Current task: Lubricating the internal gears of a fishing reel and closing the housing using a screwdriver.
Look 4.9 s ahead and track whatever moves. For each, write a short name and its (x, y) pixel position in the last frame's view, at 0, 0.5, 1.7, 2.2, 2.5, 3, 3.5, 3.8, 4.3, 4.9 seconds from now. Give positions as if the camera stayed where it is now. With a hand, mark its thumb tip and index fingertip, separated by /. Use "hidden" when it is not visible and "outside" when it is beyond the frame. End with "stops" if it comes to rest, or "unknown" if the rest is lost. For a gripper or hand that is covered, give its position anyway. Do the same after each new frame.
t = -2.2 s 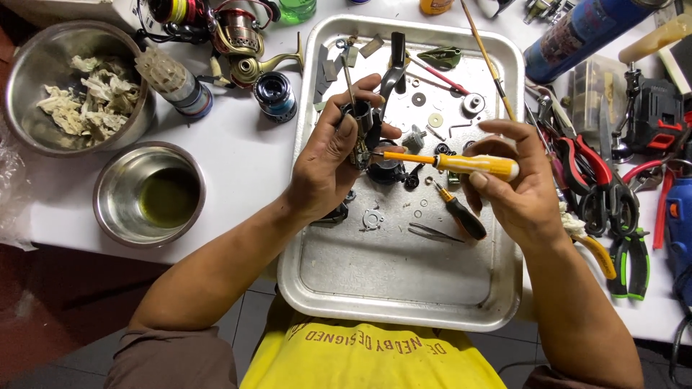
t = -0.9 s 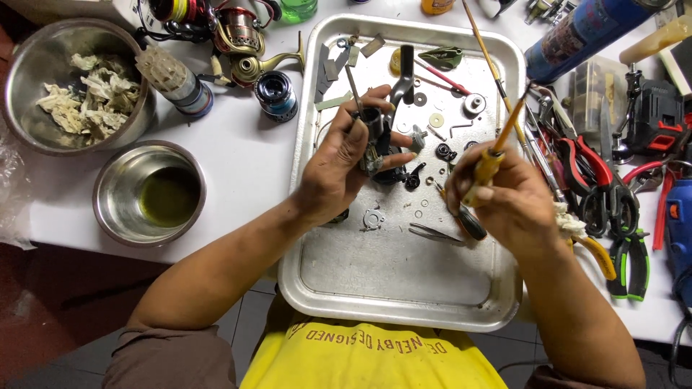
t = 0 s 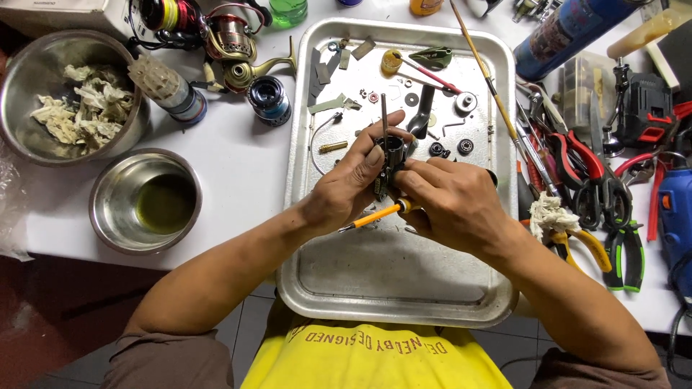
black fishing reel body: (389, 162) (373, 144) (296, 92) (349, 131) (377, 184) (378, 199) (372, 194) (376, 197) (369, 191) (302, 114)
yellow screwdriver: (402, 205) (408, 215) (311, 248) (444, 182) (520, 127) (471, 100) (490, 81) (526, 60) (577, 54) (474, 91)
steel reel main shaft: (384, 118) (356, 95) (270, 61) (323, 75) (399, 123) (415, 147) (417, 138) (430, 126) (462, 118) (400, 143)
small metal oscillation slider: hidden hidden (304, 119) (351, 154) hidden hidden hidden hidden hidden (302, 127)
left hand: (378, 153)/(404, 117) (353, 129)/(387, 114) (267, 79)/(291, 61) (322, 108)/(363, 98) (374, 157)/(405, 171) (384, 174)/(408, 188) (376, 158)/(405, 183) (381, 170)/(409, 190) (365, 175)/(403, 182) (276, 87)/(314, 88)
right hand: (401, 198)/(401, 181) (415, 199)/(397, 189) (308, 236)/(302, 233) (413, 173)/(413, 169) (472, 123)/(460, 125) (437, 120)/(438, 127) (455, 101)/(456, 113) (484, 75)/(489, 92) (529, 65)/(531, 82) (440, 101)/(448, 118)

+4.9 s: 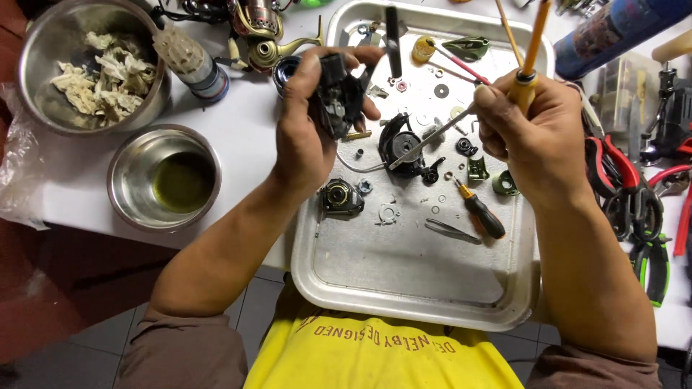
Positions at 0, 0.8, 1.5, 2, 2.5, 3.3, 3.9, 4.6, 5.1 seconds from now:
black fishing reel body: (337, 97) (349, 92) (347, 93) (343, 90) (338, 89) (340, 89) (344, 92) (347, 95) (352, 96)
yellow screwdriver: (523, 84) (611, 39) outside (646, 64) (621, 99) (590, 115) (559, 120) (534, 143) (512, 154)
steel reel main shaft: (435, 135) (531, 63) hidden hidden (568, 71) (596, 89) (575, 94) (549, 103) (544, 116)
small metal oscillation slider: (336, 111) (349, 112) (347, 110) (344, 103) (339, 103) (342, 104) (346, 108) (349, 112) (353, 111)
left hand: (314, 66)/(352, 71) (330, 76)/(355, 43) (327, 78)/(352, 47) (319, 71)/(345, 49) (316, 70)/(341, 42) (318, 71)/(343, 49) (322, 73)/(347, 51) (329, 79)/(352, 51) (336, 82)/(358, 54)
right hand: (484, 93)/(490, 112) (564, 30)/(577, 63) outside (674, 17)/(643, 45) (578, 82)/(567, 94) (572, 100)/(575, 103) (551, 99)/(551, 98) (534, 143)/(527, 131) (518, 159)/(518, 145)

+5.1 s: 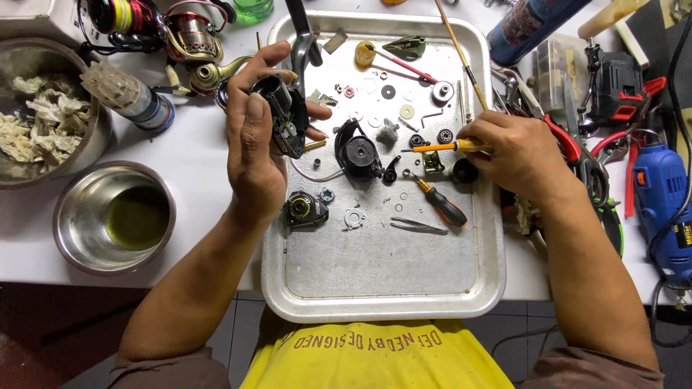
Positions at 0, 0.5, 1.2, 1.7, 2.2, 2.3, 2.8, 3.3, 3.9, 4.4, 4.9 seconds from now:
black fishing reel body: (282, 116) (304, 127) (350, 157) (364, 165) (362, 163) (362, 162) (361, 157) (351, 154) (346, 160) stops
yellow screwdriver: (462, 146) (545, 98) (416, 183) (388, 198) (399, 194) (400, 193) (408, 184) (429, 158) stops
small metal oscillation slider: (285, 130) (305, 142) (346, 172) (357, 176) (368, 181) (368, 180) (371, 175) (384, 160) stops
left hand: (259, 106)/(283, 73) (275, 105)/(315, 96) (327, 133)/(362, 123) (344, 142)/(375, 133) (339, 138)/(374, 132) (338, 138)/(374, 132) (336, 129)/(373, 130) (385, 191)/(367, 127) (385, 178)/(361, 133) stops
right hand: (468, 149)/(466, 137) (502, 105)/(508, 105) (388, 190)/(395, 167) (377, 188)/(372, 176) (385, 178)/(383, 167) (387, 177)/(384, 165) (391, 174)/(386, 159) (407, 164)/(406, 147) (401, 163)/(402, 148) stops

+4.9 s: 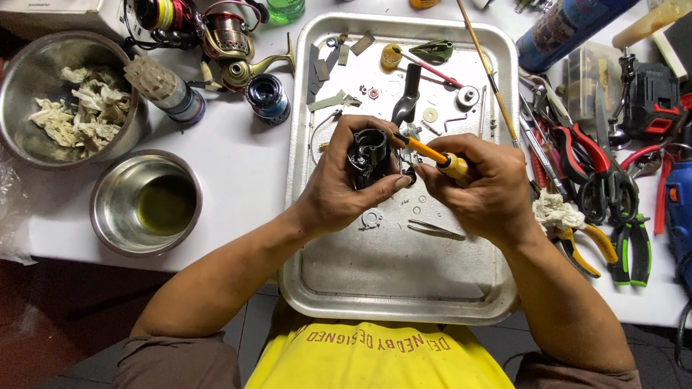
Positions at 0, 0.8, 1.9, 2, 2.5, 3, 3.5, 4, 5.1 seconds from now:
black fishing reel body: (369, 157) (274, 94) (360, 151) (360, 150) (363, 148) (357, 141) (348, 132) (357, 143) (366, 148)
yellow screwdriver: (451, 164) (377, 230) (532, 160) (536, 160) (565, 126) (554, 105) (432, 255) (434, 266) (434, 266)
small metal oscillation slider: (408, 160) (359, 223) (346, 236) stops
crumpled white rag: (555, 212) (555, 212) (555, 212) (555, 212) (555, 212) (555, 212) (555, 212) (554, 208) (405, 156)
left hand: (404, 179)/(389, 133) (234, 65)/(281, 58) (337, 114)/(374, 119) (338, 115)/(375, 119) (341, 115)/(378, 119) (334, 109)/(372, 111) (317, 100)/(358, 100) (325, 108)/(373, 113) (390, 172)/(386, 135)
right hand: (424, 163)/(426, 149) (375, 231)/(371, 216) (512, 165)/(540, 152) (526, 160)/(550, 146) (540, 132)/(575, 110) (529, 114)/(561, 94) (428, 271)/(426, 257) (531, 215)/(550, 178) (416, 166)/(412, 153)

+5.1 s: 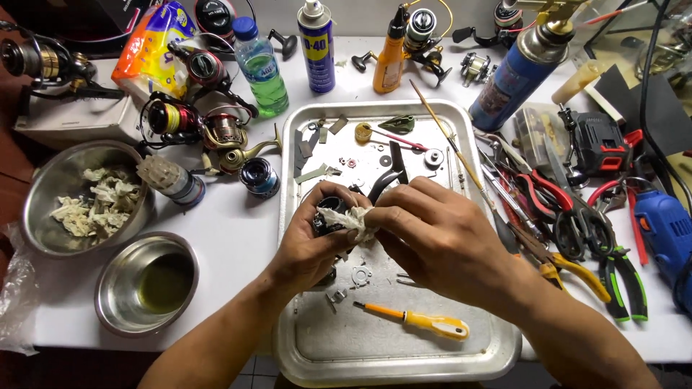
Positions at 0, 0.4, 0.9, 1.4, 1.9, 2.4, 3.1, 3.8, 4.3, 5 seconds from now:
black fishing reel body: (333, 216) (329, 216) (333, 219) (347, 236) (353, 240) (315, 220) (303, 221) (311, 222) stops
yellow screwdriver: (418, 320) (418, 320) (418, 320) (418, 320) (418, 320) (418, 320) (414, 317) (386, 249) (387, 250) (379, 255)
crumpled white rag: (350, 223) (352, 224) (367, 223) (388, 200) (374, 209) (564, 198) (551, 196) stops
left hand: (355, 235)/(350, 204) (353, 235)/(350, 207) (344, 233)/(349, 202) (315, 208)/(366, 189) (328, 227)/(366, 184) (281, 197)/(327, 167) (271, 199)/(317, 169) (281, 208)/(326, 177) (293, 213)/(331, 183) (295, 217)/(331, 186)
right hand: (372, 228)/(366, 218) (374, 236)/(367, 226) (383, 231)/(383, 217) (406, 207)/(408, 187) (396, 210)/(400, 188) (568, 200)/(586, 179) (423, 327)/(435, 320) (404, 267)/(400, 246) (398, 272)/(394, 241) (380, 267)/(373, 241)

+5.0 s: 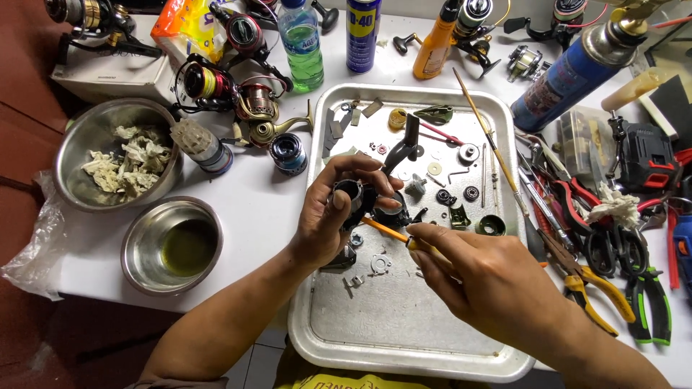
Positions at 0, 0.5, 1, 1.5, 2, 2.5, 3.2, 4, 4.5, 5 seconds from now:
black fishing reel body: (355, 202) (356, 201) (355, 197) (350, 194) (355, 197) (353, 196) (340, 189) stops
yellow screwdriver: (422, 246) (415, 239) (409, 240) (410, 227) (413, 226) (417, 224) (412, 214) (420, 211) (425, 204) (425, 195)
left hand: (340, 197)/(375, 169) (342, 189)/(380, 186) (337, 178)/(374, 185) (322, 162)/(365, 173) (326, 158)/(368, 172) (324, 157)/(368, 173) (296, 152)/(355, 166) (298, 156)/(362, 169) stops
right hand: (415, 258)/(410, 231) (409, 252)/(403, 230) (424, 244)/(393, 226) (427, 239)/(432, 197) (429, 242)/(431, 205) (430, 246)/(437, 198) (423, 239)/(437, 185) (448, 223)/(443, 165) (441, 220)/(471, 142) (452, 211)/(442, 179)

